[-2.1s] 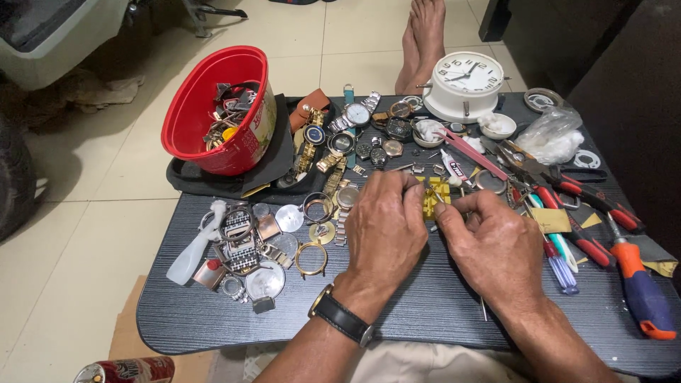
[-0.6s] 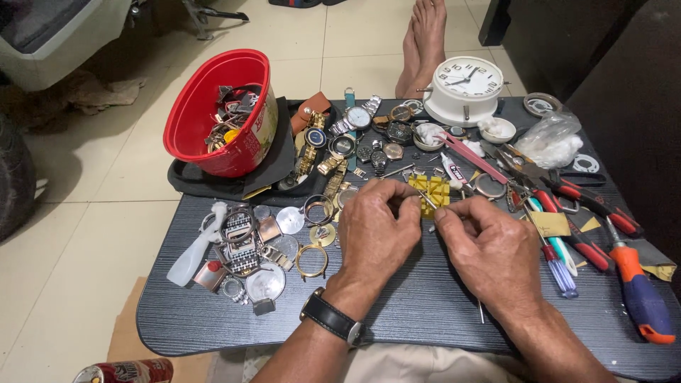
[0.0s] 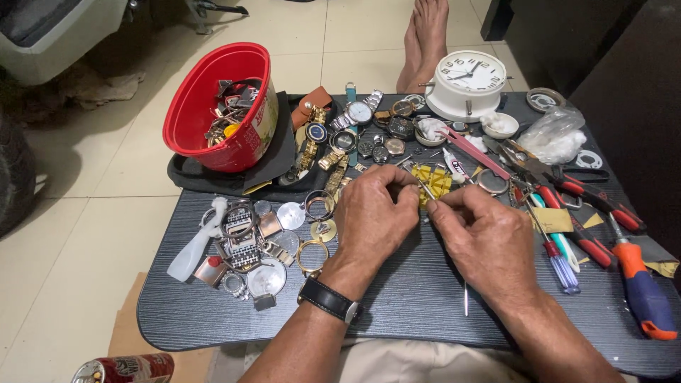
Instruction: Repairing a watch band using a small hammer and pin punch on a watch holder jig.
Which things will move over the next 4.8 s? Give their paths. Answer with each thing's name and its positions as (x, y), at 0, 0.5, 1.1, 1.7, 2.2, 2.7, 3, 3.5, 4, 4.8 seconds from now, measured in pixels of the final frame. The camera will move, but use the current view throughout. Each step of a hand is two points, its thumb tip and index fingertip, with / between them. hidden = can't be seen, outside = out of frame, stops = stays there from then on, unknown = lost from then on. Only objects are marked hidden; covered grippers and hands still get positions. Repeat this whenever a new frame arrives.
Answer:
small watchmaker's hammer: (466, 293) (466, 293) (466, 293) (465, 174) (460, 173) (458, 174) (446, 163) (439, 150) (444, 154) (441, 168)
steel pin punch: (429, 193) (433, 207) (438, 233) (426, 238) (429, 235) (429, 237) (431, 240) (431, 241) stops
left hand: (408, 194)/(414, 190) (422, 191)/(423, 213) (421, 195)/(415, 227) (418, 195)/(422, 206) (413, 195)/(423, 207) (418, 196)/(426, 211) (420, 197)/(429, 213) (424, 197)/(426, 213) (423, 201)/(429, 212) (419, 195)/(428, 213)
right hand: (436, 206)/(440, 206) (436, 211)/(434, 204) (460, 224)/(472, 241) (459, 187)/(469, 177) (441, 185)/(445, 182) (444, 187)/(447, 183) (457, 177)/(443, 180) (459, 167)/(455, 160) (461, 176)/(459, 168) (455, 185)/(446, 183)

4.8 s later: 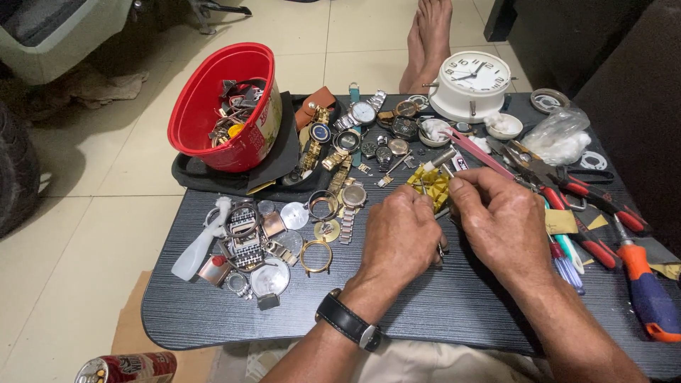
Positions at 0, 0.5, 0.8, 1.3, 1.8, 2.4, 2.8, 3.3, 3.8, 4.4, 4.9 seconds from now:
small watchmaker's hammer: (448, 169) (446, 168) (442, 170) (439, 172) (430, 177) (467, 202) (486, 210) (473, 206) (473, 206) stops
steel pin punch: (439, 245) (439, 245) (440, 245) (440, 244) (440, 243) (439, 207) (457, 206) (446, 209) stops
short metal watch band piece: hidden hidden hidden hidden hidden hidden hidden (420, 183) (416, 183) (417, 181) (409, 167)
left hand: (422, 197)/(431, 214) (421, 200)/(432, 214) (424, 201)/(432, 215) (424, 201)/(431, 214) (422, 204)/(431, 217) (434, 198)/(441, 208) (414, 187)/(412, 178) (403, 181)/(403, 183) (401, 192)/(405, 180) (402, 188)/(405, 179) (395, 173)/(412, 159)
right hand: (458, 187)/(449, 184) (457, 185)/(449, 179) (457, 186)/(454, 180) (458, 187)/(451, 185) (445, 193)/(439, 190) (451, 218)/(452, 212) (459, 209)/(457, 201) (449, 215)/(445, 213) (448, 216)/(444, 211) stops

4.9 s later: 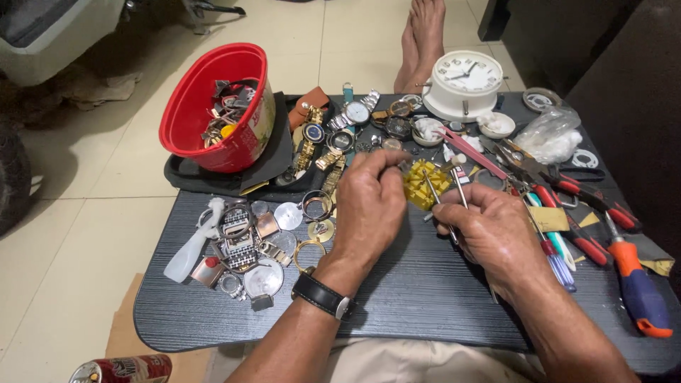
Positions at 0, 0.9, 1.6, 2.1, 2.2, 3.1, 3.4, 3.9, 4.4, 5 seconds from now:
yellow watch band holder jig: (426, 183) (426, 183) (435, 170) (450, 177) (455, 174) (481, 194) (492, 193) (487, 190) (486, 189) (428, 186)
small watchmaker's hammer: (464, 202) (482, 209) (488, 211) (476, 209) (478, 209) (511, 218) (525, 219) (518, 218) (516, 217) (472, 205)
steel pin punch: (441, 206) (459, 196) (467, 190) (462, 194) (464, 194) (510, 211) (534, 208) (528, 204) (526, 204) (482, 200)
silver watch with metal link band: (344, 196) (344, 196) (344, 196) (344, 196) (344, 196) (356, 193) (368, 175) (385, 176) (402, 176) (378, 183)
left hand: (390, 173)/(407, 159) (415, 184)/(391, 153) (410, 156)/(405, 178) (433, 164)/(430, 190) (439, 165)/(430, 187) (358, 203)/(348, 182) (369, 180)/(366, 164) (444, 208)/(417, 198) (421, 169)/(407, 165) (399, 183)/(396, 176)
right hand: (441, 214)/(436, 206) (449, 203)/(457, 189) (464, 195)/(470, 181) (435, 210)/(457, 176) (435, 205)/(458, 176) (478, 229)/(485, 201) (489, 228)/(503, 195) (481, 222)/(501, 194) (478, 223)/(498, 193) (444, 200)/(437, 197)

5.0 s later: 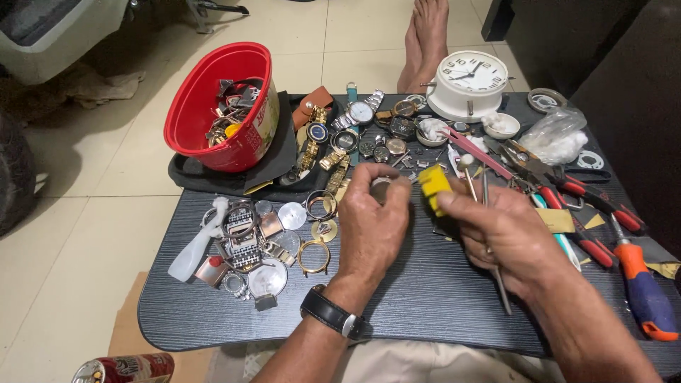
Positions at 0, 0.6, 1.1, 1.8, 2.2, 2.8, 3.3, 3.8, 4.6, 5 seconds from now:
yellow watch band holder jig: (434, 188) (430, 212) stops
small watchmaker's hammer: (476, 207) (486, 213) (492, 220) (476, 217) (476, 215) (473, 216) stops
silver watch with metal link band: (383, 185) (385, 186) (432, 179) (414, 188) (413, 196) (415, 206) (417, 196) stops
left hand: (402, 185)/(399, 178) (398, 181)/(399, 170) (432, 183)/(438, 163) (425, 191)/(426, 173) (408, 202)/(411, 186) (407, 218)/(411, 202) (398, 204)/(408, 195) (396, 197)/(411, 187) (396, 191)/(414, 188) (399, 192)/(415, 189)
right hand: (448, 202)/(441, 199) (456, 196)/(450, 202) (458, 204)/(453, 196) (442, 207)/(439, 204) (442, 209)/(440, 210) (444, 213)/(440, 207) (445, 211)/(436, 202) (439, 213)/(439, 199) stops

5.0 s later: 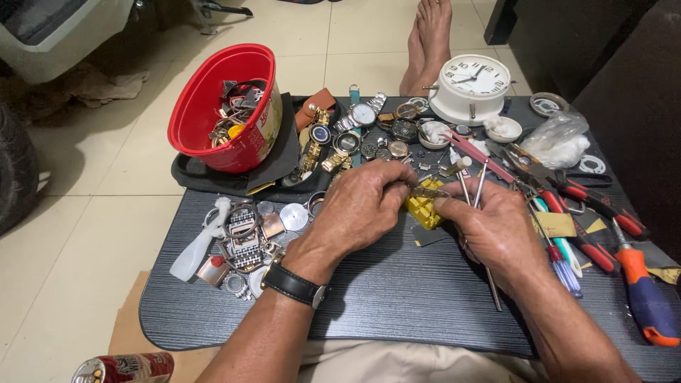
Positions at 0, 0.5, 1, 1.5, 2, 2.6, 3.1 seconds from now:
small watchmaker's hammer: (470, 211) (470, 208) (471, 209) (471, 208) (471, 206) (483, 216) (481, 217)
left hand: (398, 190)/(415, 188) (403, 197)/(414, 192) (400, 200)/(413, 189) (404, 202)/(414, 190) (403, 201)/(414, 187) (415, 201)/(426, 178) (419, 189)/(420, 188)
right hand: (436, 210)/(441, 197) (438, 196)/(442, 199) (434, 197)/(442, 205) (437, 200)/(440, 204) (441, 195)/(442, 201) (457, 175)/(467, 200) (450, 184)/(456, 202)

